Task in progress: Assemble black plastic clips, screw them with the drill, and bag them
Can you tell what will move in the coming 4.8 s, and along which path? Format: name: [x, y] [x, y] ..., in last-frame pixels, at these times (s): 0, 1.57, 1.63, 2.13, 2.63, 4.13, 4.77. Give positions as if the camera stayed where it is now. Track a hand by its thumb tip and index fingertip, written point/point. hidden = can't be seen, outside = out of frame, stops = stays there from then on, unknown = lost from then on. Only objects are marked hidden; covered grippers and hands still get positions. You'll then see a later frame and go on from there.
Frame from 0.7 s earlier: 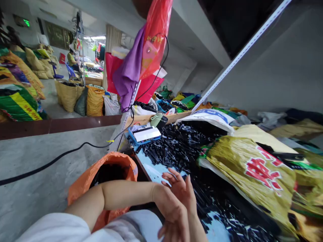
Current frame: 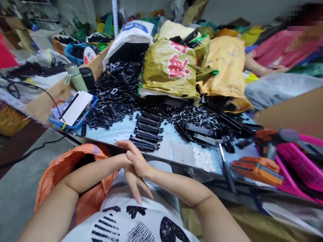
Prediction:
orange and grey cordless drill: [265, 153] hidden hidden hidden hidden [152, 95] [151, 96]
left hand: [153, 178]/[156, 173] [159, 137]/[152, 129] [161, 138]/[154, 128] [164, 131]/[155, 121] [165, 131]/[155, 119] [166, 135]/[154, 123] [166, 136]/[156, 123]

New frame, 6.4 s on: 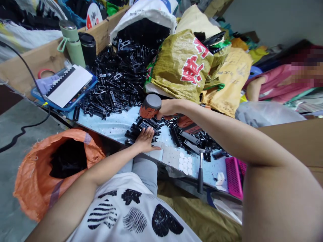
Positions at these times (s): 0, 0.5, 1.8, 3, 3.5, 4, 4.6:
orange and grey cordless drill: [167, 112] [164, 125] [194, 121] hidden [192, 131] [192, 140] [189, 148]
left hand: [161, 150]/[154, 131] [160, 150]/[153, 131] [146, 150]/[148, 136] [147, 148]/[148, 133] unknown
right hand: [158, 121]/[160, 120] [156, 131]/[157, 130] [178, 122]/[179, 119] unknown

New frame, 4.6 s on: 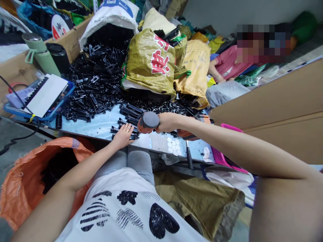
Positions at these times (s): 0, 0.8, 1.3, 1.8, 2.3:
orange and grey cordless drill: [166, 126] [206, 136] [226, 142] [220, 140] [216, 138]
left hand: [134, 140]/[133, 126] [136, 140]/[137, 134] [138, 137]/[138, 136] [121, 133]/[119, 132] [118, 134]/[116, 134]

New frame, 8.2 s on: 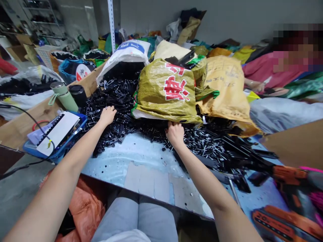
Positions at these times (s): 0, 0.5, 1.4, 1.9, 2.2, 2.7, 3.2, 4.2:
short black plastic clip lever: hidden hidden [122, 168] [112, 172] [110, 175] [109, 179] [87, 184] [134, 182]
black plastic clip body: hidden hidden hidden [145, 168] [125, 180] [119, 178] [100, 184] [144, 176]
left hand: [112, 114]/[115, 113] [113, 116]/[114, 114] [119, 177]/[117, 170] [106, 183]/[113, 173] [102, 189]/[108, 173] [99, 196]/[104, 179] [76, 206]/[82, 185] [133, 178]/[130, 167]
right hand: [168, 128]/[169, 124] [164, 132]/[161, 127] unknown

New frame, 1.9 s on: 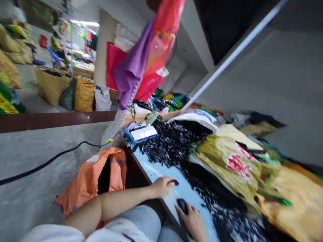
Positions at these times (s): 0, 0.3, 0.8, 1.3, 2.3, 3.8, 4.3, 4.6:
short black plastic clip lever: [173, 182] [170, 182] [175, 184] [171, 174] [170, 208] hidden hidden hidden
black plastic clip body: [183, 206] [175, 197] [180, 190] [172, 181] [179, 212] [190, 212] [185, 210] [179, 208]
left hand: [173, 185]/[177, 183] [172, 186]/[173, 180] [176, 187]/[179, 181] [173, 179]/[177, 172] [177, 202]/[175, 192] [212, 230]/[216, 223] [212, 231]/[203, 224] outside/[199, 224]
right hand: [181, 206]/[184, 201] [183, 188]/[180, 181] [179, 190]/[179, 177] [175, 183]/[174, 173] [222, 224]/[219, 219] outside outside outside

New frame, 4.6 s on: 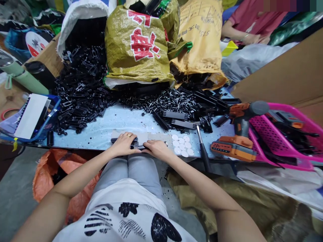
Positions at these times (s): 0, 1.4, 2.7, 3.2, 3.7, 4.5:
left hand: [140, 151]/[137, 137] [122, 105]/[124, 103] [117, 141]/[120, 136] [127, 150]/[123, 153] [124, 147]/[123, 149] [140, 149]/[138, 140]
right hand: [143, 151]/[147, 148] [143, 118]/[144, 116] [142, 138]/[141, 137] [119, 145]/[113, 137] [118, 143]/[115, 137] [144, 148]/[139, 140]

